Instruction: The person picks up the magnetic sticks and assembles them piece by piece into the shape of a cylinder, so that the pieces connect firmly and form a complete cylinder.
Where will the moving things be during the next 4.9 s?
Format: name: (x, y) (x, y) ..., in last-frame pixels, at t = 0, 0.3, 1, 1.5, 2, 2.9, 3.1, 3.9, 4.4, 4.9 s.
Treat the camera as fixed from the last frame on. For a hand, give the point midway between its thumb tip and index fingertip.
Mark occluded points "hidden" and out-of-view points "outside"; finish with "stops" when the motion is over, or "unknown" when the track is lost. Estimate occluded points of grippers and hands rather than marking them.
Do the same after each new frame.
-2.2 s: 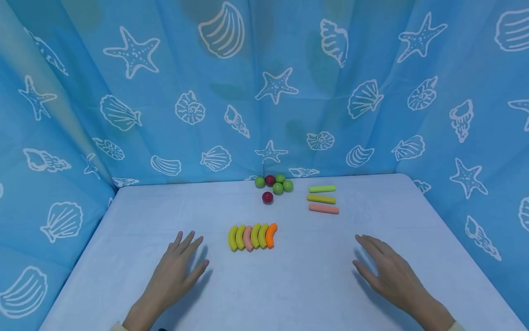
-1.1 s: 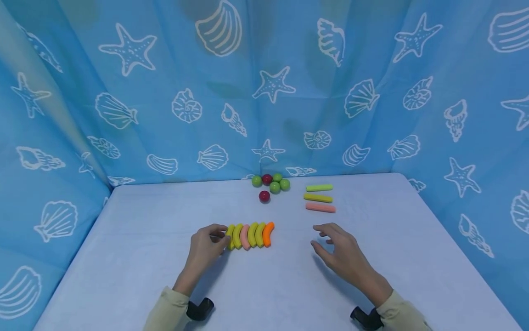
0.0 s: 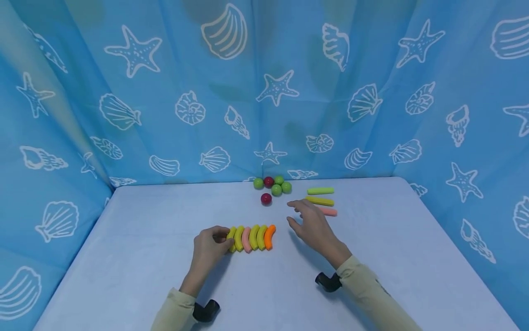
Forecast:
yellow curved magnetic stick: (231, 238) (231, 239) (231, 238) (231, 238) (230, 238) (230, 239) (228, 240) (225, 244) (229, 251) (234, 262)
red magnetic ball: (266, 199) (266, 199) (266, 199) (266, 199) (265, 200) (272, 201) (276, 203) (286, 211) (297, 219) (305, 232)
left hand: (237, 233) (237, 233) (237, 233) (237, 234) (237, 234) (236, 234) (236, 234) (232, 237) (237, 243) (242, 252)
right hand: (290, 210) (285, 206) (274, 199) (266, 198) (265, 200) (273, 201) (275, 202) (285, 212) (295, 219) (301, 230)

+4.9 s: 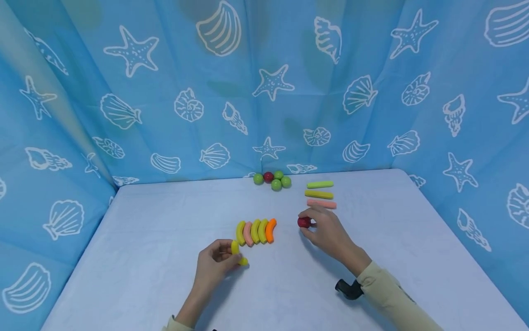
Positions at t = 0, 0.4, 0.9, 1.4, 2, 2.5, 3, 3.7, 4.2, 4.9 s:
yellow curved magnetic stick: (236, 254) (245, 253) (250, 255) (257, 257) (262, 259) (263, 259) (263, 261) (257, 268) (253, 271) (240, 271)
red magnetic ball: (304, 222) (307, 231) (306, 243) (301, 252) (290, 262) (285, 268) (284, 269) (280, 273) (278, 276) (263, 271)
left hand: (244, 244) (253, 246) (257, 246) (263, 247) (267, 248) (268, 250) (272, 255) (282, 263) (280, 263) (267, 260)
right hand: (301, 221) (304, 231) (304, 240) (299, 249) (289, 259) (284, 264) (284, 266) (279, 270) (277, 273) (285, 245)

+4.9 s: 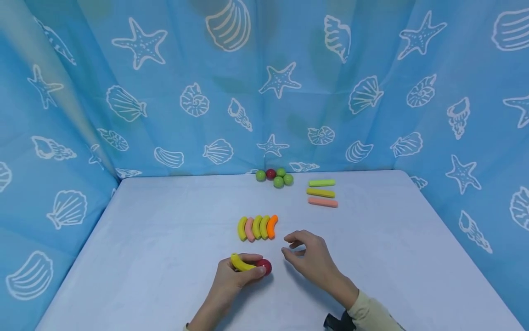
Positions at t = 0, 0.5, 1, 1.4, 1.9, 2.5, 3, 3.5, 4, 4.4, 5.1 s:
orange curved magnetic stick: (271, 226) (271, 226) (272, 224) (276, 227) (284, 238) (280, 236) (282, 234) (284, 233) (285, 231) (298, 228) (294, 239)
right hand: (286, 242) (278, 224) (276, 225) (280, 230) (290, 237) (282, 233) (285, 231) (285, 229) (290, 227) (296, 224) (295, 230)

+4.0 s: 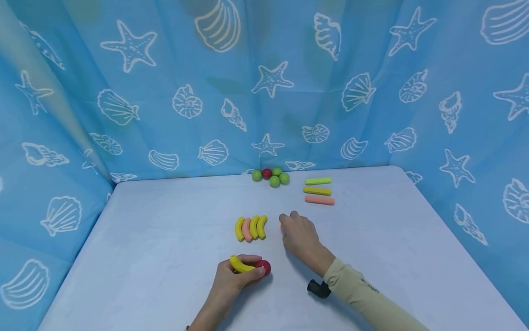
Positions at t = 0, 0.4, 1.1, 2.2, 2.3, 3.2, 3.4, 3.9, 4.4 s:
yellow curved magnetic stick: (240, 267) (247, 264) (249, 264) (250, 263) (251, 262) (259, 243) (262, 242) (268, 246) (273, 249)
orange curved magnetic stick: (283, 230) (295, 226) (291, 238) (286, 250) (288, 252) (283, 273) (283, 276) (280, 285) (281, 287)
right hand: (287, 226) (293, 223) (292, 228) (288, 240) (289, 241) (286, 268) (284, 272) (282, 282) (282, 284)

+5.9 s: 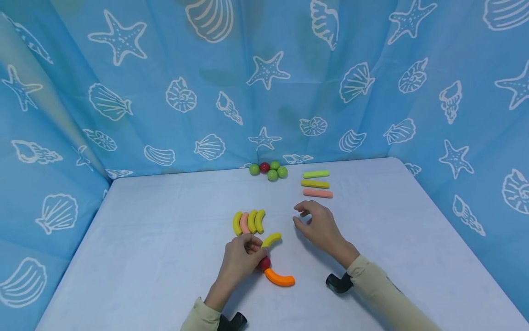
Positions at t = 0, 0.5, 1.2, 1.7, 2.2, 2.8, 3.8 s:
right hand: (297, 213) (293, 202) (287, 191) (284, 185) (285, 177) (285, 170) (282, 173)

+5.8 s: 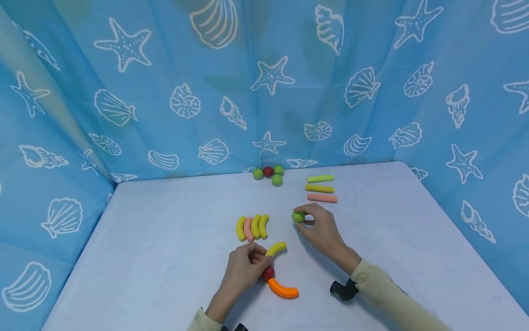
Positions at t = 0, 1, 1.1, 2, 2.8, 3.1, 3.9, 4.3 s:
green magnetic ball: (298, 217) (296, 241) (294, 242) (291, 246) stops
right hand: (298, 216) (296, 239) (294, 241) (292, 244) (291, 242) (290, 241) (301, 228) (301, 215)

